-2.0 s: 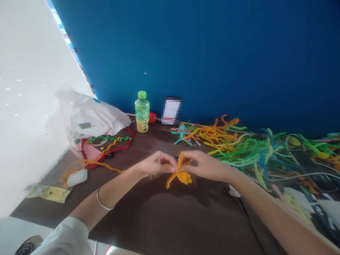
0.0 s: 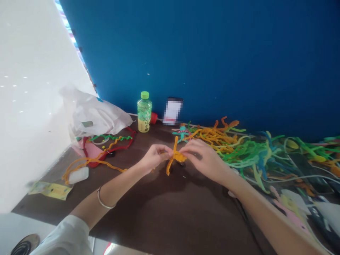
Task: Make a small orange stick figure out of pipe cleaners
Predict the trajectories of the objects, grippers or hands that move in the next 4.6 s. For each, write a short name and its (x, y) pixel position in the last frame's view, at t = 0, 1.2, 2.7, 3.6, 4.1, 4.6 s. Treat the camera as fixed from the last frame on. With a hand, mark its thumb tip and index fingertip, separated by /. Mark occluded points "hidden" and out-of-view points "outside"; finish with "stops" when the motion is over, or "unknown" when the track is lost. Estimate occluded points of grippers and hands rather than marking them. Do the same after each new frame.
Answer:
orange pipe cleaner stick figure: (175, 155) (174, 164) (168, 148) (173, 164) (171, 160) (168, 150)
left hand: (175, 154)/(173, 155) (172, 162)/(172, 162) (168, 147)/(166, 148) (171, 163)/(171, 163) (165, 159)/(167, 163) (167, 149)/(166, 151)
right hand: (184, 152)/(180, 154) (178, 158)/(176, 159) (180, 147)/(179, 146) (180, 159)/(179, 158) (176, 148)/(172, 153) (175, 151)/(171, 153)

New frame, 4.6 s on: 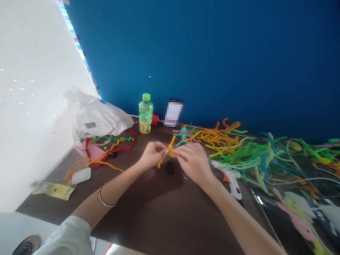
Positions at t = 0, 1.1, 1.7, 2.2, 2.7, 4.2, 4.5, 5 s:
orange pipe cleaner stick figure: (169, 151) (174, 166) (170, 159) (170, 150) (171, 153) (168, 160) (168, 156) (170, 155)
left hand: (168, 150)/(167, 152) (170, 164)/(173, 166) (165, 156)/(167, 159) (170, 150)/(168, 152) (172, 150)/(171, 149) (167, 153)/(165, 157) (170, 149)/(171, 152) (171, 148)/(173, 150)
right hand: (177, 152)/(172, 154) (183, 157)/(181, 158) (174, 150)/(171, 154) (176, 151)/(175, 157) (179, 146)/(184, 146) (172, 149)/(166, 151) (176, 148)/(168, 150) (179, 147)/(177, 146)

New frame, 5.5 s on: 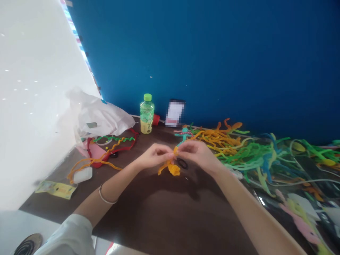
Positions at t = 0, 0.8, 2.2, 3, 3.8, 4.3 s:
orange pipe cleaner stick figure: (171, 164) (169, 160) (171, 164) (166, 170) (169, 161) (171, 162)
left hand: (174, 156)/(174, 161) (171, 150)/(171, 154) (175, 151)/(175, 155) (170, 156)/(166, 161) (171, 147)/(172, 151) (173, 151)/(174, 153)
right hand: (177, 153)/(178, 151) (173, 151)/(167, 149) (178, 150)/(178, 152) (179, 152)/(176, 154) (177, 146)/(176, 148) (177, 148)/(178, 149)

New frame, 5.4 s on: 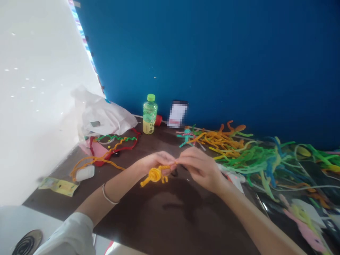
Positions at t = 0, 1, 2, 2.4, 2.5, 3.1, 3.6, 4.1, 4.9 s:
orange pipe cleaner stick figure: (157, 173) (170, 154) (175, 158) (182, 164) (188, 162) (187, 164) (180, 153) (178, 155) (184, 158)
left hand: (174, 163)/(170, 168) (173, 155)/(176, 156) (176, 161)/(176, 157) (179, 165)/(180, 163) (173, 161)/(176, 159) (189, 161)/(192, 161) (182, 150)/(182, 150) (181, 148)/(179, 152) (184, 156)/(183, 163)
right hand: (186, 162)/(176, 164) (187, 157)/(186, 158) (202, 158)/(195, 156) (189, 161)/(186, 158) (193, 160)/(190, 157) (191, 160)/(189, 157) (183, 166)/(179, 156) (192, 161)/(191, 156) (206, 157)/(196, 161)

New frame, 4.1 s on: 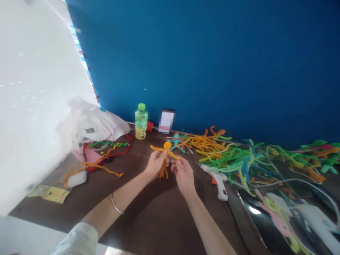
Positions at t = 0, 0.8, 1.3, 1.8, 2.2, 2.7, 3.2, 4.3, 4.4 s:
orange pipe cleaner stick figure: (166, 157) (171, 160) (167, 154) (165, 154) (159, 154) (167, 158) (160, 150) (165, 154) (164, 153)
long orange pipe cleaner: (94, 165) (94, 165) (94, 165) (94, 165) (94, 165) (94, 165) (94, 165) (179, 187) (179, 188)
crinkled orange pipe cleaner: (100, 157) (100, 157) (100, 157) (100, 157) (100, 157) (100, 157) (100, 157) (127, 159) (127, 158)
left hand: (167, 150)/(166, 154) (171, 157)/(171, 164) unknown
right hand: (177, 161)/(177, 157) (190, 158)/(181, 162) (156, 164)/(157, 157) (158, 155)/(156, 162) (185, 162)/(180, 161) (178, 160)/(177, 160) (112, 168)/(109, 169) (180, 158)/(177, 154) (177, 160)/(176, 158)

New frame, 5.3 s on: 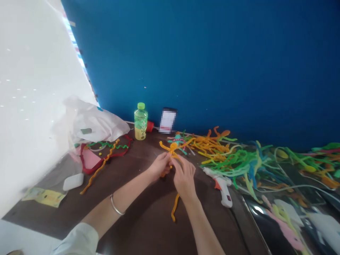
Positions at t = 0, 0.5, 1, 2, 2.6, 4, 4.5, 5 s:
orange pipe cleaner stick figure: (171, 154) (171, 154) (167, 156) (175, 162) (169, 159) (147, 152) stops
long orange pipe cleaner: (179, 193) (176, 193) (174, 198) (166, 179) (165, 182) (167, 171) (171, 159) (167, 155)
left hand: (173, 151)/(170, 158) (170, 155)/(170, 161) (168, 155)/(170, 157) (173, 162)/(171, 170) (168, 156)/(167, 161) (158, 171)/(160, 171) (145, 156)/(147, 156) (135, 145)/(136, 144)
right hand: (179, 166)/(171, 158) (170, 165)/(171, 155) (171, 164)/(172, 168) (177, 172)/(172, 170) (172, 166)/(171, 163) (185, 162)/(186, 157) (201, 161)/(203, 162) (202, 160)/(199, 161)

